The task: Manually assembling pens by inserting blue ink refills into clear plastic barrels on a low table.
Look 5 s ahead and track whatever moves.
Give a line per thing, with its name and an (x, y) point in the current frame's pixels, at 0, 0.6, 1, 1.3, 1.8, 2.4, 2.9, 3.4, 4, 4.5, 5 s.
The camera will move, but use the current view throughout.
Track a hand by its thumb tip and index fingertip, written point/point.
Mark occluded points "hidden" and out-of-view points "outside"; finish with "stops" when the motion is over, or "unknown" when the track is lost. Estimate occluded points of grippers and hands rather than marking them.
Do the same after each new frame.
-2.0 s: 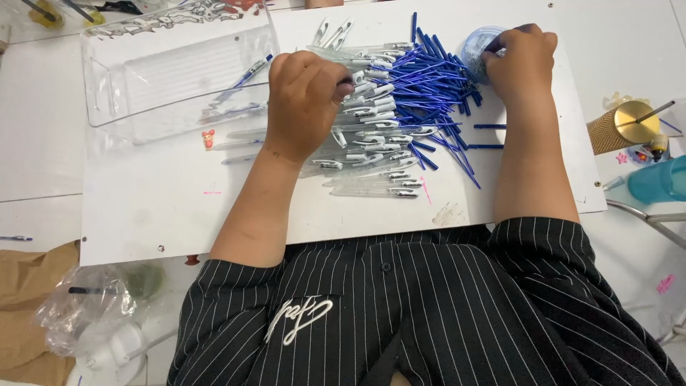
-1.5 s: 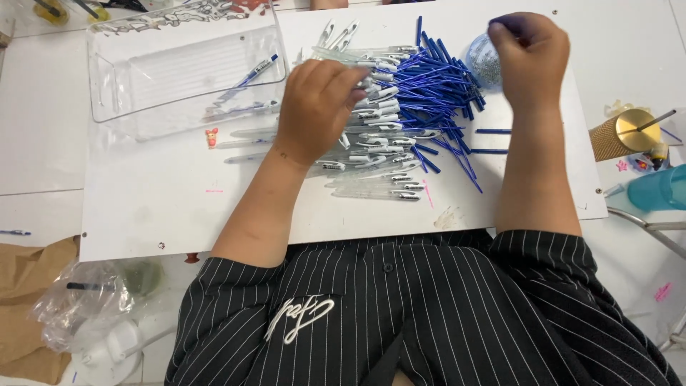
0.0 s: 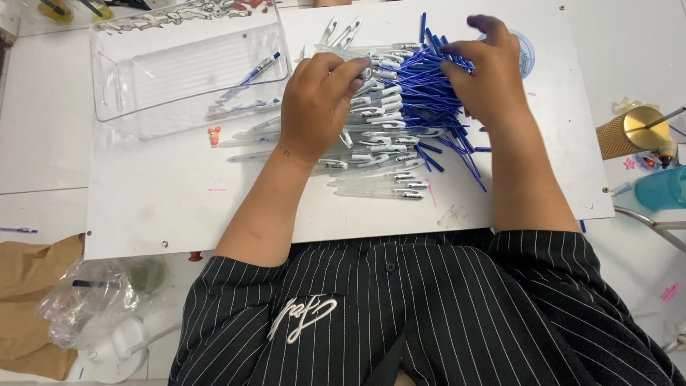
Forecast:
clear pen barrel with white clip: (362, 73) (369, 77) (368, 75) (369, 77) (374, 87) (373, 80) (364, 72) (368, 76) (368, 83) (367, 78) (376, 88)
thin blue ink refill: hidden (426, 70) (448, 56) (490, 38) (472, 48) (443, 48) hidden hidden hidden hidden hidden
short blue pen plunger: hidden hidden hidden hidden hidden hidden hidden (472, 63) (455, 58) (399, 70) (395, 84)
left hand: (357, 79)/(366, 63) (366, 85)/(374, 70) (365, 85)/(370, 67) (366, 88)/(373, 73) (371, 91)/(380, 78) (367, 88)/(374, 73) (360, 80)/(365, 59) (364, 84)/(370, 67) (369, 89)/(370, 73) (357, 91)/(370, 66) (365, 95)/(378, 78)
right hand: (447, 65)/(444, 54) (434, 76)/(433, 67) (451, 52)/(448, 52) (525, 18)/(517, 18) (494, 34)/(489, 32) (453, 50)/(444, 31) (485, 61)/(477, 51) (479, 69)/(476, 60) (460, 53)/(466, 47) (424, 73)/(420, 64) (409, 88)/(408, 82)

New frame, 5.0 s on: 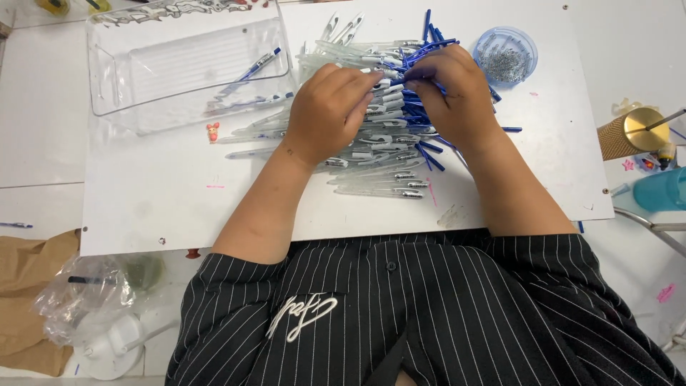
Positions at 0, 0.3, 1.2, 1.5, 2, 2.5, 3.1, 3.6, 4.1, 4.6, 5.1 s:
clear pen barrel with white clip: (381, 85) (391, 90) (318, 43) (256, 43) (231, 63) stops
clear pen barrel with white clip: hidden hidden hidden hidden (358, 88) (359, 80) (374, 85) (383, 92) (385, 79) (329, 61) (360, 66)
left hand: (368, 92)/(382, 75) (372, 105)/(393, 83) (312, 46)/(326, 32) (256, 58)/(261, 30) (357, 94)/(358, 92) (361, 83)/(358, 72) (375, 87)/(377, 76) (380, 97)/(382, 83) (379, 98)/(388, 78) (331, 66)/(333, 49) (357, 75)/(363, 54)
right hand: (412, 85)/(411, 79) (403, 93)/(405, 94) (455, 41)/(450, 33) (485, 27)/(482, 32) (511, 39)/(517, 37) (511, 55)/(515, 47) (434, 64)/(439, 54) (395, 100)/(404, 79) (387, 106)/(405, 61) (491, 27)/(506, 5) (411, 96)/(421, 76)

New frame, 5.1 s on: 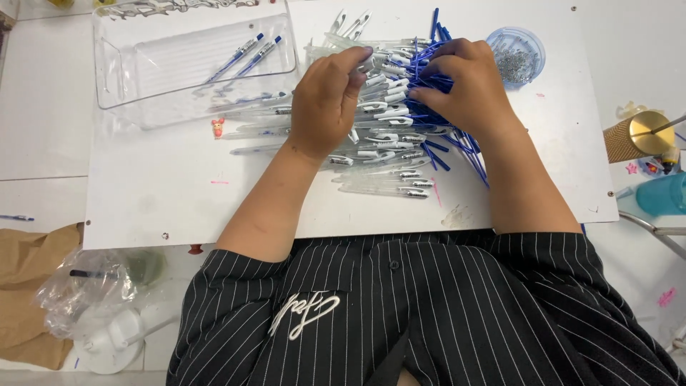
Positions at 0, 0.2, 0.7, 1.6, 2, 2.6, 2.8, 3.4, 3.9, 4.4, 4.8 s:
clear pen barrel with white clip: (366, 64) (365, 65) (363, 62) (362, 67) (373, 69) (378, 72) (378, 74) (340, 56) (356, 59) (364, 65) (362, 64)
thin blue ink refill: hidden hidden (446, 41) (439, 42) (486, 34) (462, 46) (432, 57) hidden hidden hidden hidden
short blue pen plunger: hidden hidden hidden hidden hidden hidden hidden hidden hidden (491, 82) (450, 35)
left hand: (362, 74)/(369, 52) (363, 72)/(368, 52) (363, 68)/(368, 51) (368, 77)/(368, 48) (371, 79)/(374, 57) (373, 81)/(379, 62) (375, 84)/(381, 65) (340, 67)/(347, 41) (351, 72)/(360, 51) (355, 78)/(365, 57) (359, 74)/(367, 48)
right hand: (414, 95)/(425, 76) (421, 86)/(427, 75) (432, 39)/(440, 39) (451, 66)/(433, 25) (484, 38)/(460, 38) (465, 48)/(441, 45) (430, 63)/(405, 55) (498, 54)/(504, 46) (507, 97)/(511, 88) (496, 87)/(507, 78) (454, 54)/(459, 42)

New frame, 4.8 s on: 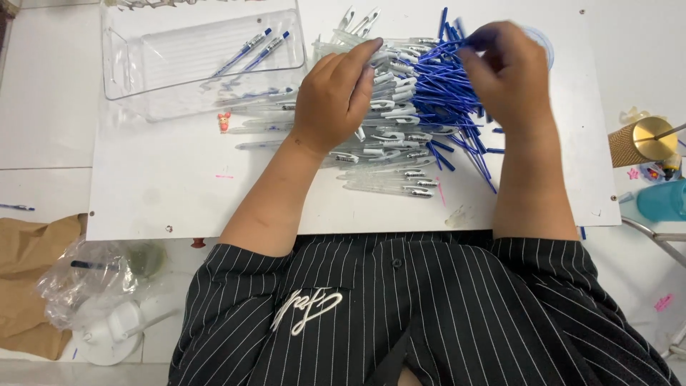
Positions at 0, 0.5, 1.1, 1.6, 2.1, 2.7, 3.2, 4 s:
clear pen barrel with white clip: (373, 58) (387, 70) (409, 83) (361, 42) (350, 39) (364, 52) (395, 71) (233, 31)
short blue pen plunger: (461, 32) (417, 67) (417, 84) (375, 31) (367, 25) (382, 45) (411, 69) (279, 15)
small metal spring: hidden (548, 106) (548, 106) (581, 118) (603, 126) hidden hidden hidden
left hand: (369, 69)/(378, 42) (380, 79)/(391, 56) (392, 93)/(408, 76) (353, 53)/(362, 30) (346, 52)/(347, 24) (359, 64)/(365, 42) (387, 86)/(400, 67) (252, 32)/(264, 8)
right hand: (465, 51)/(470, 39) (434, 77)/(434, 62) (424, 90)/(420, 92) (578, 114)/(609, 106) (609, 126)/(608, 126) (519, 42)/(524, 28) (424, 72)/(417, 61) (520, 25)/(509, 21)

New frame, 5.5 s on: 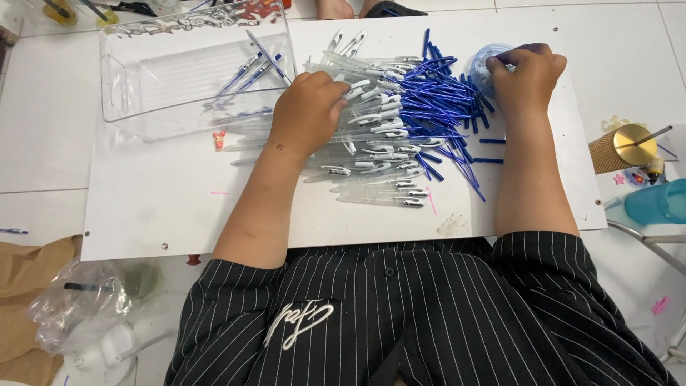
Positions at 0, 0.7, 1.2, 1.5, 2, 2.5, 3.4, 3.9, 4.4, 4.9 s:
clear pen barrel with white clip: (341, 84) (347, 91) (352, 83) (355, 82) (357, 84) (359, 87) (393, 104) (392, 105) (387, 104) (368, 88)
left hand: (340, 102)/(346, 89) (343, 97)/(345, 91) (351, 85)/(346, 83) (352, 84)/(348, 81) (351, 88)/(351, 81) (353, 90)/(353, 84) (387, 114)/(397, 102) (384, 116)/(396, 99) (371, 110)/(386, 94) (361, 94)/(370, 78)
right hand: (493, 60)/(498, 59) (502, 60)/(507, 62) (505, 55)/(512, 56) (512, 56)/(512, 51) (489, 77)/(498, 64) (505, 50)/(504, 52) (408, 104)/(408, 96) (404, 106)/(407, 97) (401, 109)/(399, 98) (398, 120)/(392, 110)

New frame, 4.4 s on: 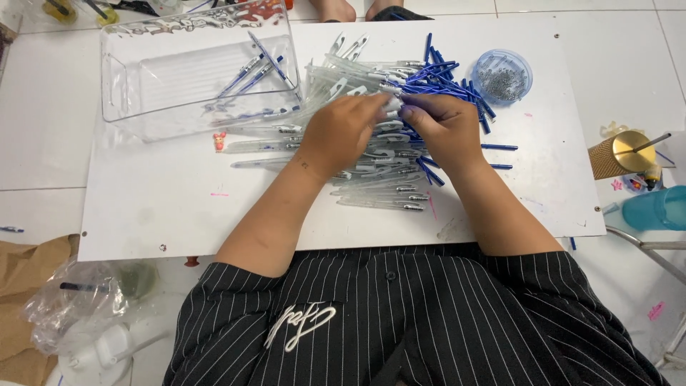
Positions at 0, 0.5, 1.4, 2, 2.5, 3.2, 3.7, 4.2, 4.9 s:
clear pen barrel with white clip: (390, 105) (372, 89) (375, 93) (382, 97) (390, 98) (336, 67) (341, 73) (391, 96) (391, 100)
thin blue ink refill: hidden (405, 117) (440, 96) (428, 84) (404, 93) hidden hidden hidden hidden
left hand: (374, 111)/(390, 95) (365, 95)/(374, 79) (371, 105)/(381, 82) (375, 104)/(386, 85) (379, 112)/(391, 92) (337, 77)/(339, 58) (346, 83)/(343, 52) (378, 110)/(392, 92) (379, 110)/(392, 97)
right hand: (403, 110)/(402, 100) (400, 121)/(394, 111) (448, 103)/(446, 92) (456, 86)/(452, 81) (394, 136)/(402, 75) (437, 37)/(447, 31) (424, 5)/(420, 14) (431, 76)/(437, 63) (395, 94)/(398, 110)

